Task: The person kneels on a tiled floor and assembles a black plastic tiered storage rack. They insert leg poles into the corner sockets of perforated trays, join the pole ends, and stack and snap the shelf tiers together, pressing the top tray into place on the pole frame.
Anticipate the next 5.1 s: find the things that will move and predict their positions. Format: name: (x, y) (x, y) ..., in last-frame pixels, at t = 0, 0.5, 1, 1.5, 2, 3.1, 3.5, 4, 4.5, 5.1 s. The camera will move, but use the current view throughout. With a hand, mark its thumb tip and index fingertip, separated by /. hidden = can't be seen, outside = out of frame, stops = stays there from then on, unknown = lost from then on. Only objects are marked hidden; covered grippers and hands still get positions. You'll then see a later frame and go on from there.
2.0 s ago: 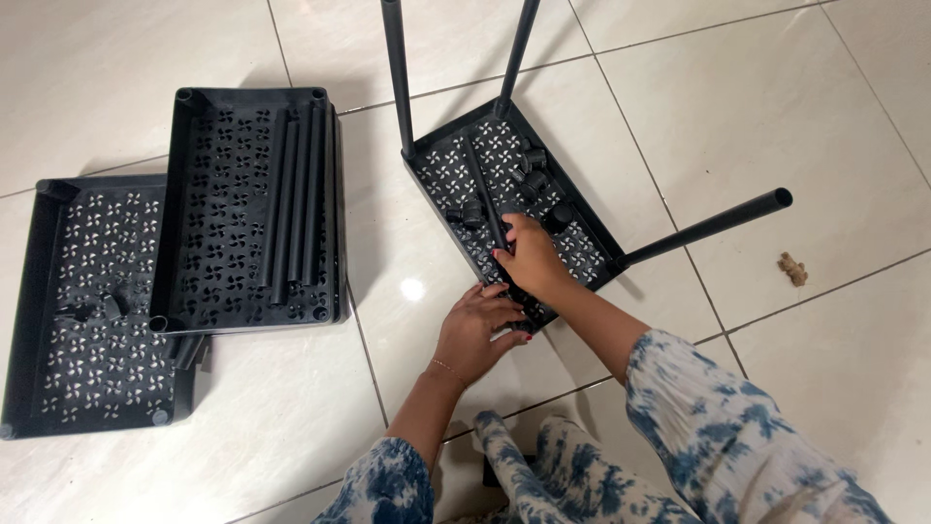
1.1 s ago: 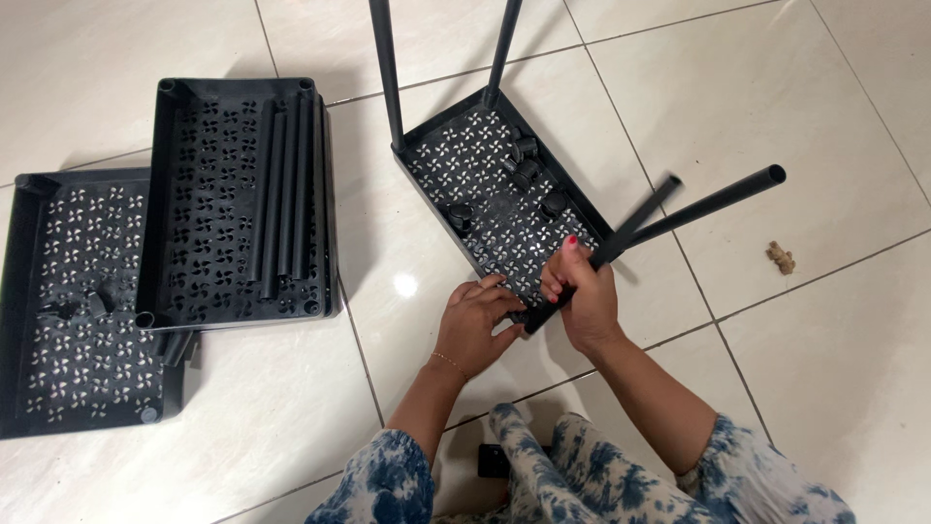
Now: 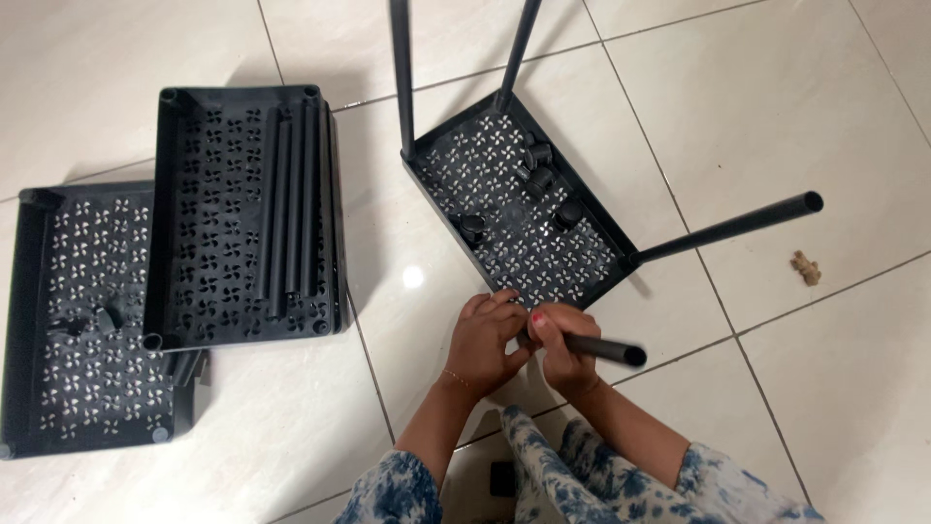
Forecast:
black perforated base tray with legs: (519, 211) (517, 214) (521, 224) (509, 235) (489, 290) stops
black perforated shelf tray: (240, 215) (240, 215) (240, 215) (240, 215) (240, 215) (273, 213) (287, 209) (272, 233) (200, 260) (109, 213)
black plastic pole: (582, 345) (588, 328) (688, 297) (706, 260) (691, 333) stops
left hand: (532, 343)/(530, 332) (525, 332)/(521, 313) (512, 306)/(518, 286) (521, 310)/(529, 296) (526, 293)/(528, 277) (225, 292)/(200, 251) (208, 266)/(167, 239) (161, 261)/(170, 273) outside outside
right hand: (542, 312)/(541, 333) (532, 300)/(537, 325) (595, 300)/(618, 284) (608, 282)/(633, 273) (558, 298)/(560, 295) (331, 262)/(341, 230) (349, 261)/(359, 227) (331, 221)/(347, 223) (354, 172)/(333, 174) (311, 147)/(359, 92)

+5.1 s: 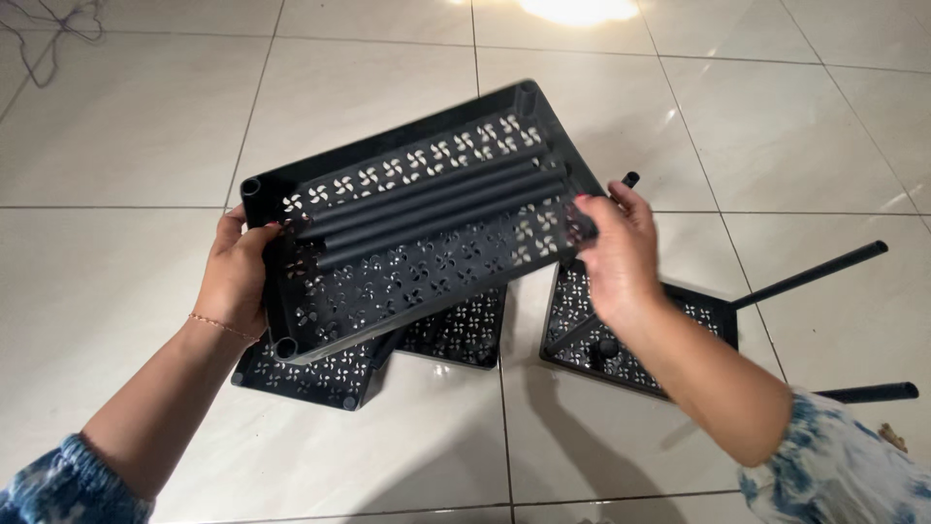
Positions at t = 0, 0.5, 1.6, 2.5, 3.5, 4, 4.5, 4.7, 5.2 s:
black perforated shelf tray: (419, 221) (546, 227) (721, 266) (721, 273) (715, 258) (708, 253) (704, 247) (716, 251) (703, 257)
left hand: (270, 227)/(269, 204) (390, 173)/(406, 175) (589, 192)/(594, 202) (572, 235)/(563, 233) (883, 410)/(918, 376) (855, 391)/(903, 372) (837, 385)/(889, 367) (853, 402)/(857, 377) (859, 418)/(836, 405)
right hand: (581, 202)/(602, 182) (722, 204)/(714, 185) (909, 276)/(890, 258) outside/(850, 328) (919, 392)/(864, 417) (835, 407)/(822, 381) (832, 401)/(821, 376) (924, 395)/(881, 340) (915, 315)/(873, 310)

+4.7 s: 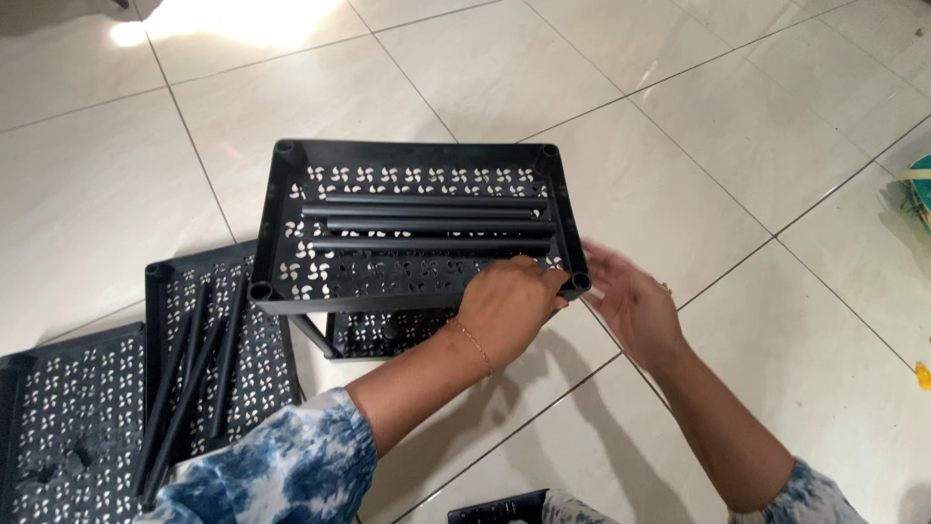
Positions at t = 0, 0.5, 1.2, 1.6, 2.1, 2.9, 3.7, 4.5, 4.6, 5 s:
black perforated base tray with legs: (390, 333) (390, 333) (366, 301) (440, 354) (377, 351) (377, 351) (377, 351) (418, 364) (395, 366) (426, 304)
black perforated shelf tray: (419, 226) (424, 232) (429, 219) (416, 200) (403, 203) (414, 191) (413, 188) (423, 199) (416, 202) (411, 183)
left hand: (562, 306)/(560, 284) (570, 316)/(557, 313) (519, 371)/(506, 333) (438, 290)/(440, 288) (509, 294)/(520, 258) (496, 304)/(510, 274) (517, 309)/(500, 302) (484, 338)/(456, 321) (447, 348)/(429, 332) (379, 297)/(399, 249)
right hand: (603, 277)/(574, 244) (582, 217)/(568, 221) (608, 201)/(565, 198) (549, 280)/(533, 260) (522, 300)/(518, 302) (511, 306)/(504, 293) (507, 188)/(500, 185) (500, 204)/(552, 172) (518, 181)/(572, 153) (587, 186)/(563, 184)

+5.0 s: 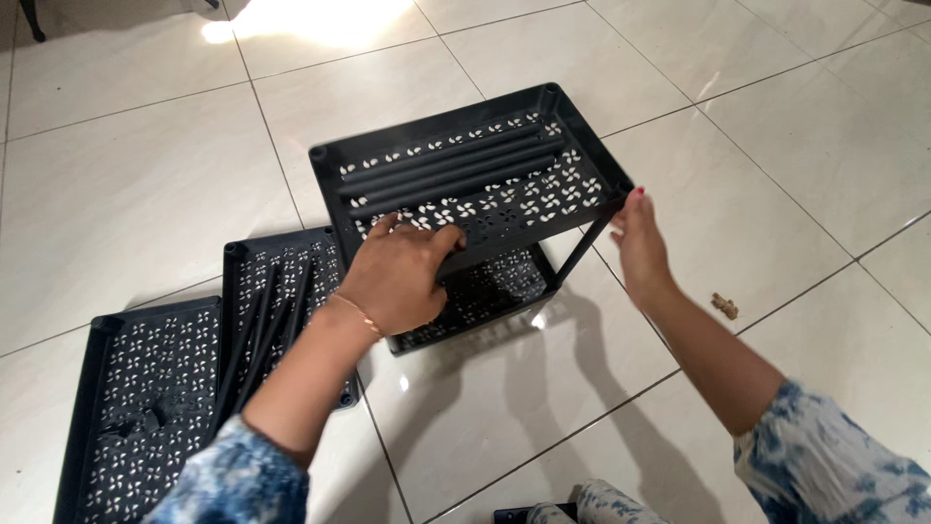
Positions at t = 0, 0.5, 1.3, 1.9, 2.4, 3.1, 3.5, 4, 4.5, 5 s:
black perforated base tray with legs: (480, 298) (414, 306) (414, 306) (414, 306) (423, 289) (419, 310) stops
black perforated shelf tray: (468, 182) (453, 200) (439, 192) (438, 201) (462, 196) (453, 167) (460, 166) (456, 174) (456, 180) (460, 184)
left hand: (435, 289)/(457, 244) (577, 269)/(573, 226) (596, 293)/(570, 270) (593, 301)/(574, 284) (612, 322)/(579, 293) (539, 282)/(534, 248) (550, 282)/(538, 255) (551, 305)/(530, 294) (547, 310)/(526, 300) (560, 315)/(532, 297)
right hand: (641, 192)/(615, 190) (587, 281)/(580, 270) (612, 266)/(594, 243) (597, 187)/(601, 169) (628, 191)/(619, 179) (542, 292)/(531, 275) (569, 189)/(561, 174) (531, 189)/(530, 175) (530, 199)/(525, 185) (527, 211)/(525, 187)

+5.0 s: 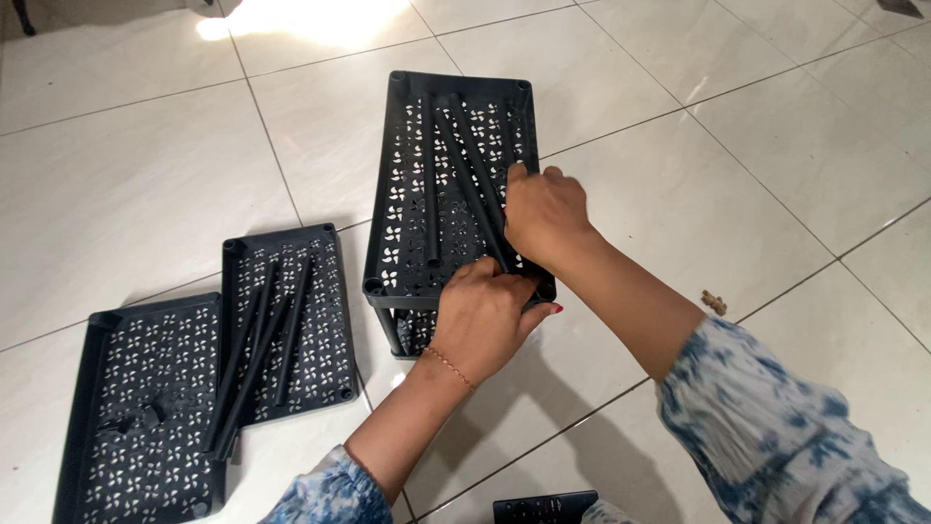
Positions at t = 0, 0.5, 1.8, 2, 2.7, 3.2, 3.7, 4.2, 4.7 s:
black perforated base tray with legs: (415, 332) (415, 332) (415, 332) (415, 332) (420, 270) stops
black perforated shelf tray: (457, 186) (459, 188) (465, 189) (460, 185) (472, 197) (478, 194) stops
black plastic pole: (511, 153) (520, 178) (674, 185) (665, 179) (741, 110) stops
black plastic pole: (471, 186) (471, 186) (471, 186) (471, 186) (471, 186) (490, 181) (658, 157) (714, 171) (670, 208)
left hand: (557, 316)/(529, 298) (562, 316)/(537, 295) (564, 320)/(538, 312) (536, 320)/(522, 306) (520, 354)/(508, 327) (521, 359)/(509, 320) (544, 345)/(538, 314) (549, 347)/(540, 318) (551, 358)/(548, 336)
right hand: (525, 212)/(523, 188) (532, 205)/(517, 198) (564, 237)/(578, 283) (556, 242)/(565, 268) (572, 260)/(579, 246) (522, 233)/(530, 212) (562, 237)/(571, 227) (564, 229)/(583, 285) (544, 265)/(566, 314)

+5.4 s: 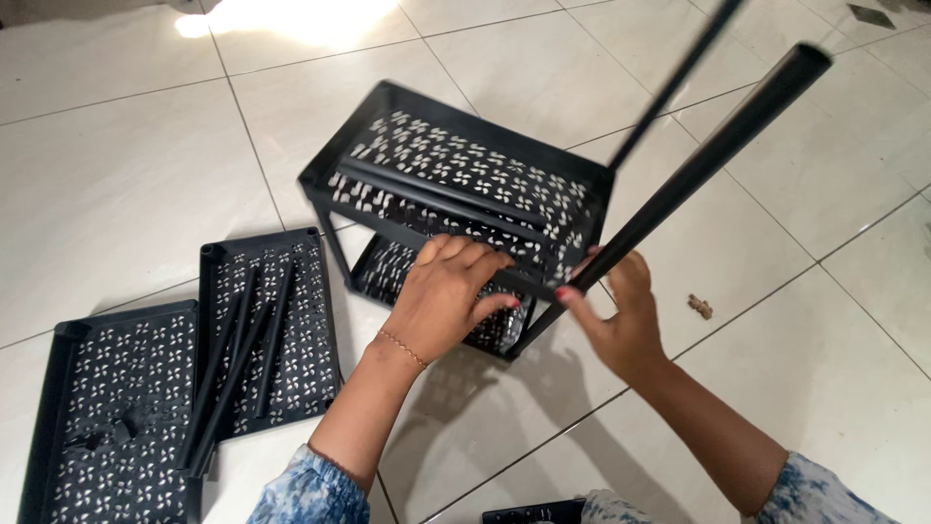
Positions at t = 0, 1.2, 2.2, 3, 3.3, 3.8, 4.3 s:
black perforated base tray with legs: (407, 284) (461, 336) (461, 336) (461, 336) (451, 346) (483, 317) (456, 259)
black perforated shelf tray: (463, 186) (498, 204) (518, 203) (519, 204) (519, 198) (513, 188) (529, 186)
black plastic pole: (691, 172) (743, 93) stops
black plastic pole: (436, 204) (498, 212) (570, 155) (530, 177) (559, 177) (763, 149) (798, 128)
left hand: (511, 300)/(506, 264) (456, 310)/(429, 297) (493, 322)/(476, 296) (490, 341)/(475, 314) (484, 332)/(457, 279) (517, 303)/(521, 289) (555, 323)/(547, 305)
right hand: (563, 293)/(583, 272) (520, 216)/(517, 198) (476, 208)/(502, 262) (450, 253)/(477, 291) (467, 281)/(486, 284) (627, 235)/(635, 239) (547, 246)/(561, 220)

